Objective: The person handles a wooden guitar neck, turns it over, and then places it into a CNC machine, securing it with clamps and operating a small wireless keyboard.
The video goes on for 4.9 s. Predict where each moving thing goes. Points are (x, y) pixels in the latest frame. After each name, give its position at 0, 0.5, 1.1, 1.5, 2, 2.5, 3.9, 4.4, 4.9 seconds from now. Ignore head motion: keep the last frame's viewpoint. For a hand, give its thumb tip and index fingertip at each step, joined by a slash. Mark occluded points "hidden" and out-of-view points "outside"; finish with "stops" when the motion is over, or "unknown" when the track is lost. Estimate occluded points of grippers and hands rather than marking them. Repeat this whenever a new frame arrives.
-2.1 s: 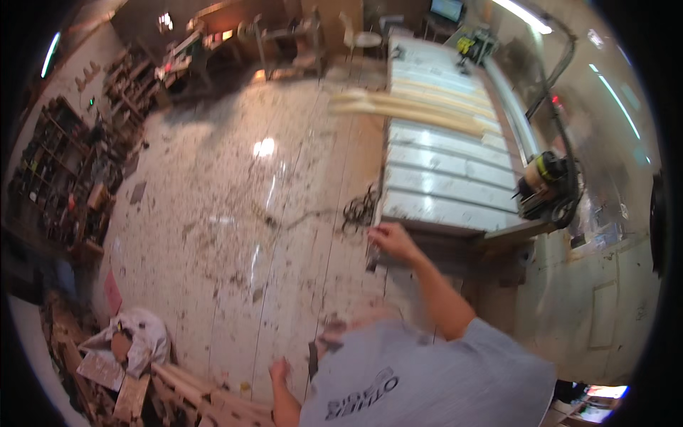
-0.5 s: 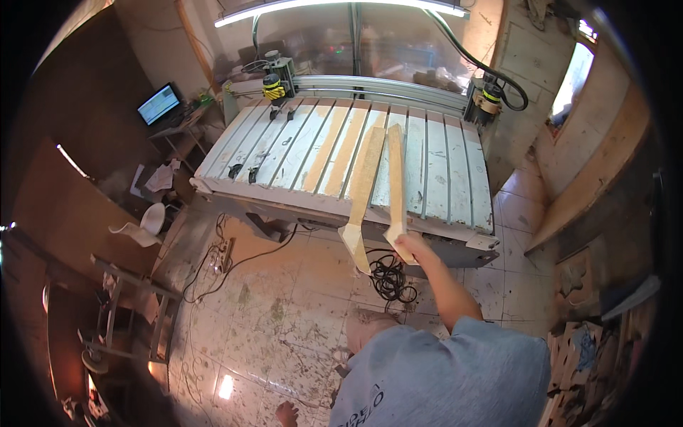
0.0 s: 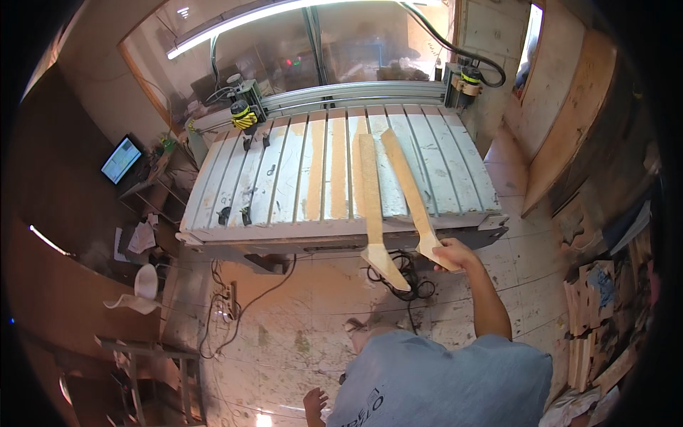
wooden guitar neck: (413, 201) (339, 197) (194, 242) (184, 248) (185, 250) (173, 252) (164, 250) stops
left hand: (316, 390)/(317, 389) (290, 388)/(291, 387) (227, 309)/(237, 310) (218, 246)/(234, 246) (221, 246)/(221, 251) (200, 243)/(219, 245) (185, 244)/(218, 235) (189, 241)/(221, 236) (191, 238)/(223, 237)
right hand: (433, 252)/(433, 251) (372, 260)/(368, 262) (259, 303)/(259, 303) (255, 308)/(234, 309) (277, 283)/(249, 291) (229, 319)/(232, 284) (212, 336)/(216, 295) (202, 334)/(215, 294) (189, 328)/(207, 292)

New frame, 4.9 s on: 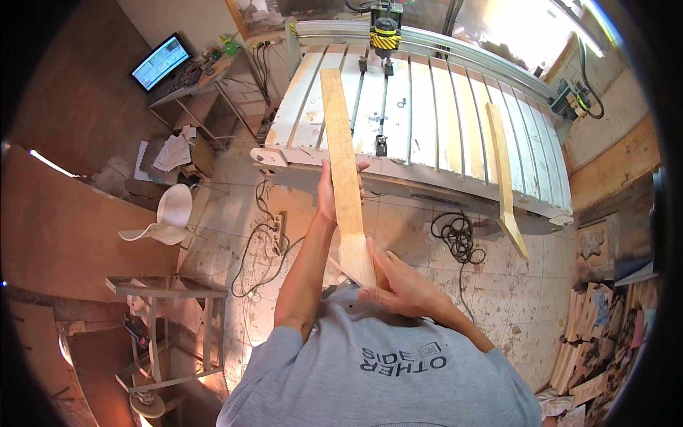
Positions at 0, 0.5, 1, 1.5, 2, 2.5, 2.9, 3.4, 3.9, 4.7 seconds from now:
wooden guitar neck: (345, 181) (348, 187) (343, 184) (345, 179) (347, 178) (348, 176) (341, 159) (332, 146) (286, 163) (326, 170)
left hand: (320, 158)/(366, 165) (325, 156)/(368, 166) (322, 152)/(364, 164) (323, 147)/(367, 159) (326, 147)/(370, 158) (327, 146)/(372, 157) (316, 137)/(368, 144) (297, 139)/(353, 139) (286, 157)/(305, 161) (296, 143)/(332, 144)
right hand: (360, 295)/(373, 240) (368, 285)/(374, 236) (366, 282)/(367, 232) (363, 291)/(367, 231) (364, 296)/(370, 233) (361, 297)/(369, 232) (359, 294)/(366, 229) (372, 283)/(371, 230) (374, 270)/(359, 230) (384, 257)/(366, 228)

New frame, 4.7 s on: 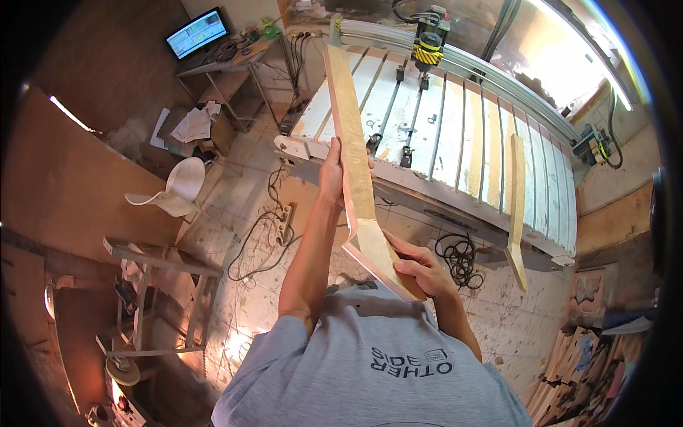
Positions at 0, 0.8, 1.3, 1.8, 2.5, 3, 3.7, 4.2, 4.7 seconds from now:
wooden guitar neck: (355, 171) (366, 181) (392, 168) (417, 152) (401, 120) (399, 115) (402, 109) stops
left hand: (330, 138)/(364, 146) (344, 148)/(357, 149) (375, 170)/(378, 158) (394, 159)/(398, 151) (382, 157)/(384, 156) (356, 150)/(359, 151) (367, 161)/(369, 144) (365, 156)/(372, 145) (376, 155)/(381, 144)
right hand: (397, 266)/(384, 234) (408, 255)/(387, 226) (401, 276)/(393, 241) (419, 247)/(415, 213) (377, 204)/(394, 179) (381, 187)/(398, 169) (384, 174)/(401, 165) (391, 179)/(406, 172) (391, 181)/(406, 175)

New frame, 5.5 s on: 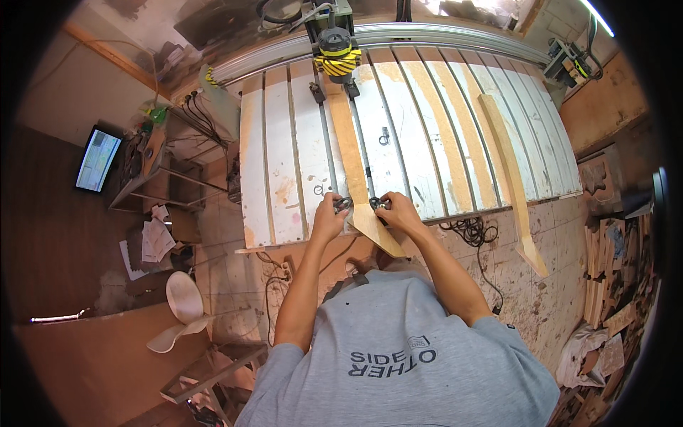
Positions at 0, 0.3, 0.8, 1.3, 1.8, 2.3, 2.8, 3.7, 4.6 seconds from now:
black metal hold-down clamp: (340, 204) (337, 208) (333, 211) (328, 210) (323, 207) (328, 210) (338, 209) stops
right hand: (377, 211)/(383, 202) (373, 207)/(375, 194) (336, 215)/(333, 212) (332, 215)/(330, 209) (327, 214)/(331, 205) (333, 216)/(328, 213) (355, 186)/(350, 178) (377, 198)/(373, 187) (350, 207)/(336, 203)

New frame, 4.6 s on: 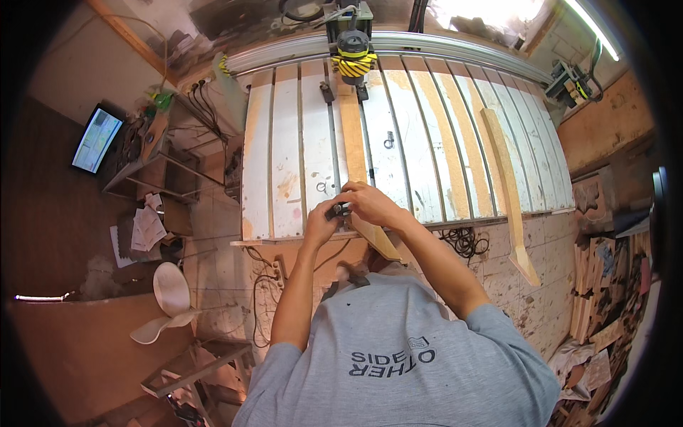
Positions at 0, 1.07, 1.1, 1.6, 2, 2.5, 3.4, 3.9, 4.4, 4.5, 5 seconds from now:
black metal hold-down clamp: hidden (379, 214) (379, 214) (379, 214) (378, 213) (375, 199) (380, 202) (380, 199) (375, 195) (374, 195) (371, 201)
left hand: (340, 218)/(340, 200) (339, 218)/(339, 200) (340, 219)/(340, 200) (334, 222)/(338, 199) (327, 224)/(338, 198) (328, 223)/(338, 199) (369, 205)/(380, 189) (365, 198)/(370, 191) (362, 200)/(375, 183) (359, 204)/(372, 186) (363, 209)/(360, 195)
right hand: (352, 205)/(338, 200) (355, 184)/(364, 179) (355, 185)/(365, 179) (374, 199)/(376, 185) (380, 225)/(372, 202) (374, 202)/(382, 194) (379, 204)/(378, 200) (381, 204)/(380, 193) (373, 207)/(375, 191) (374, 208)/(373, 193) (376, 208)/(370, 194)

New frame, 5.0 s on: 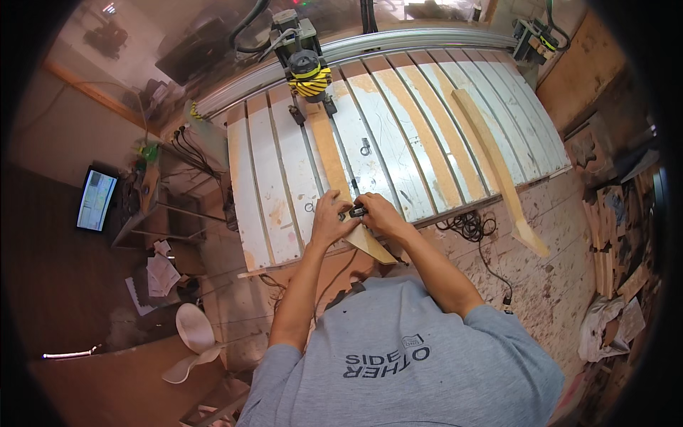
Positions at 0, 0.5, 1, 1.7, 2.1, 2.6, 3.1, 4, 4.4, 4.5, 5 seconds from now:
wooden guitar neck: (335, 176) (335, 176) (335, 176) (335, 176) (335, 176) (335, 176) (335, 175) (331, 167) stops
left hand: (354, 220)/(349, 207) (355, 219)/(350, 211) (354, 219)/(350, 210) (347, 222)/(339, 209) (346, 223)/(339, 212) (334, 194)/(325, 184) (343, 162)/(315, 143) (338, 165)/(311, 145) (333, 168)/(308, 146) stops
right hand: (366, 216)/(358, 204) (366, 209)/(372, 204) (371, 205)/(368, 202) (370, 212)/(370, 202) (367, 211)/(373, 202) (357, 183)/(364, 172) (332, 152)/(336, 136) (331, 117)/(339, 104) (324, 114)/(329, 107) (322, 112)/(328, 107) (317, 108)/(323, 105)

